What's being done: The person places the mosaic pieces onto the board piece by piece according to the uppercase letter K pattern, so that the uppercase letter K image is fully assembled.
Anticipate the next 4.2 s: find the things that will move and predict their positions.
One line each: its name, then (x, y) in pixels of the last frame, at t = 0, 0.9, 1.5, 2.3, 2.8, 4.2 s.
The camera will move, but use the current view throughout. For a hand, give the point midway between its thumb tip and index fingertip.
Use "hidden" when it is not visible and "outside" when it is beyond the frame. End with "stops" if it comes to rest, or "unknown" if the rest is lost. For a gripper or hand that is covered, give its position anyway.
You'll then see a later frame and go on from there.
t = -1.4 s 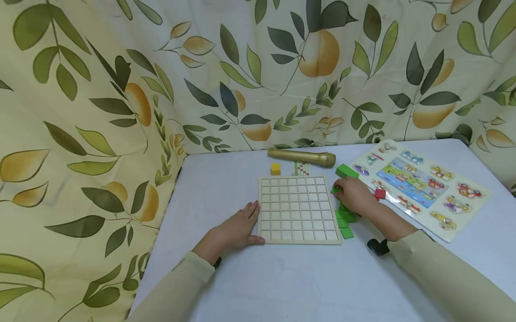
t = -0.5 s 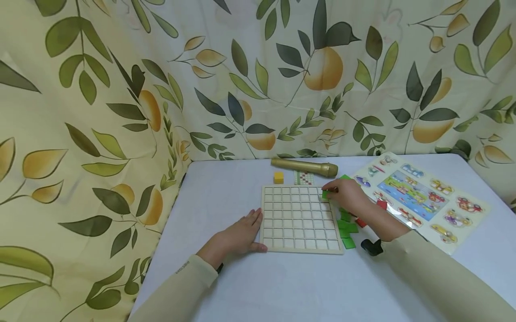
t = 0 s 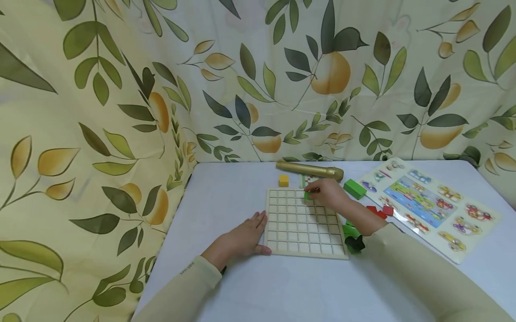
green square mosaic tile: (307, 196) (283, 194) stops
right hand: (315, 194) (292, 192) (289, 192) (294, 191) (323, 192) (357, 213)

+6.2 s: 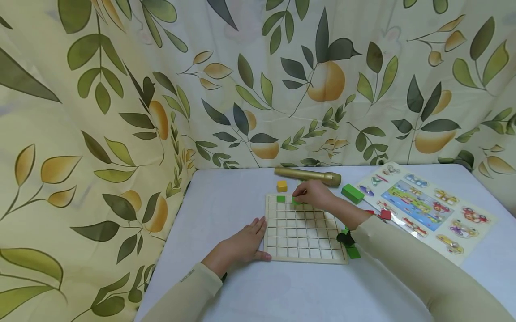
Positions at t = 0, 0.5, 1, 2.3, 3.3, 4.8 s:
green square mosaic tile: (296, 200) (284, 206) stops
right hand: (303, 199) (292, 202) (288, 203) (300, 202) (340, 211) (357, 225)

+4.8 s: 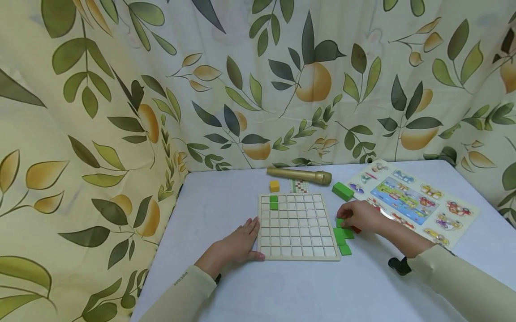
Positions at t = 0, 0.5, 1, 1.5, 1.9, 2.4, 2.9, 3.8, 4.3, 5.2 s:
green square mosaic tile: (340, 223) (329, 214) (310, 206) (297, 206) (287, 205) (278, 208) (273, 215) stops
right hand: (347, 222) (338, 210) (319, 203) (305, 202) (295, 202) (286, 205) (281, 212) (281, 212) (281, 212) (311, 205)

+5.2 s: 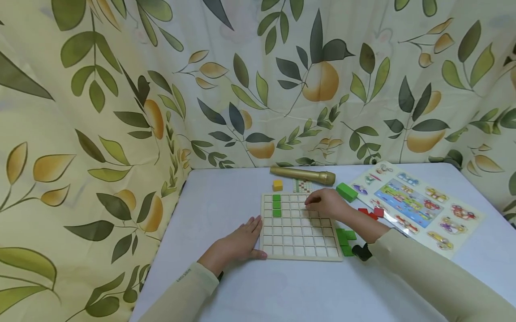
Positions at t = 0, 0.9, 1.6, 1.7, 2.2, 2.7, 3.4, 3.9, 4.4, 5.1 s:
green square mosaic tile: (341, 233) (341, 233) (341, 233) (341, 233) (337, 225) (319, 222) (299, 217) (285, 218) (277, 221) (276, 221)
right hand: (315, 205) (345, 225) (348, 233) (348, 233) (346, 223) (328, 219) (308, 213) (295, 215) (287, 218) (286, 219)

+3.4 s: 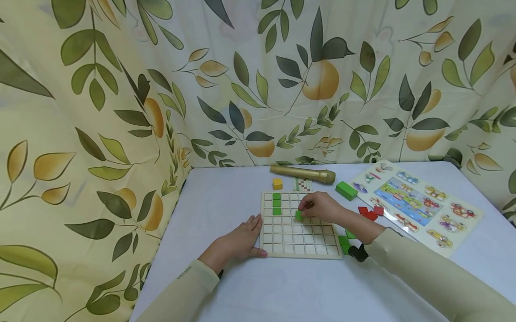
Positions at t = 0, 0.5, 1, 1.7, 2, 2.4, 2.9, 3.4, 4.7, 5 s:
green square mosaic tile: (299, 216) (285, 217) (277, 220) stops
right hand: (308, 212) (295, 214) (287, 216) (286, 218) (286, 218) (292, 214) (313, 211) (338, 218) (358, 236) (358, 234)

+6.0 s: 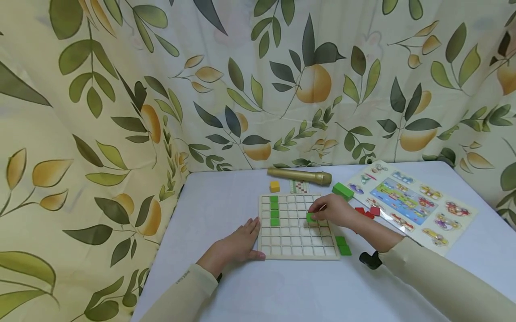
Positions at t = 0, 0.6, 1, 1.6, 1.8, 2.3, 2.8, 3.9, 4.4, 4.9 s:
green square mosaic tile: (310, 218) (293, 219) (285, 222) (275, 229) stops
right hand: (319, 214) (303, 216) (294, 219) (284, 226) (283, 227) (283, 229) (284, 230) (290, 222) (309, 219) (333, 223)

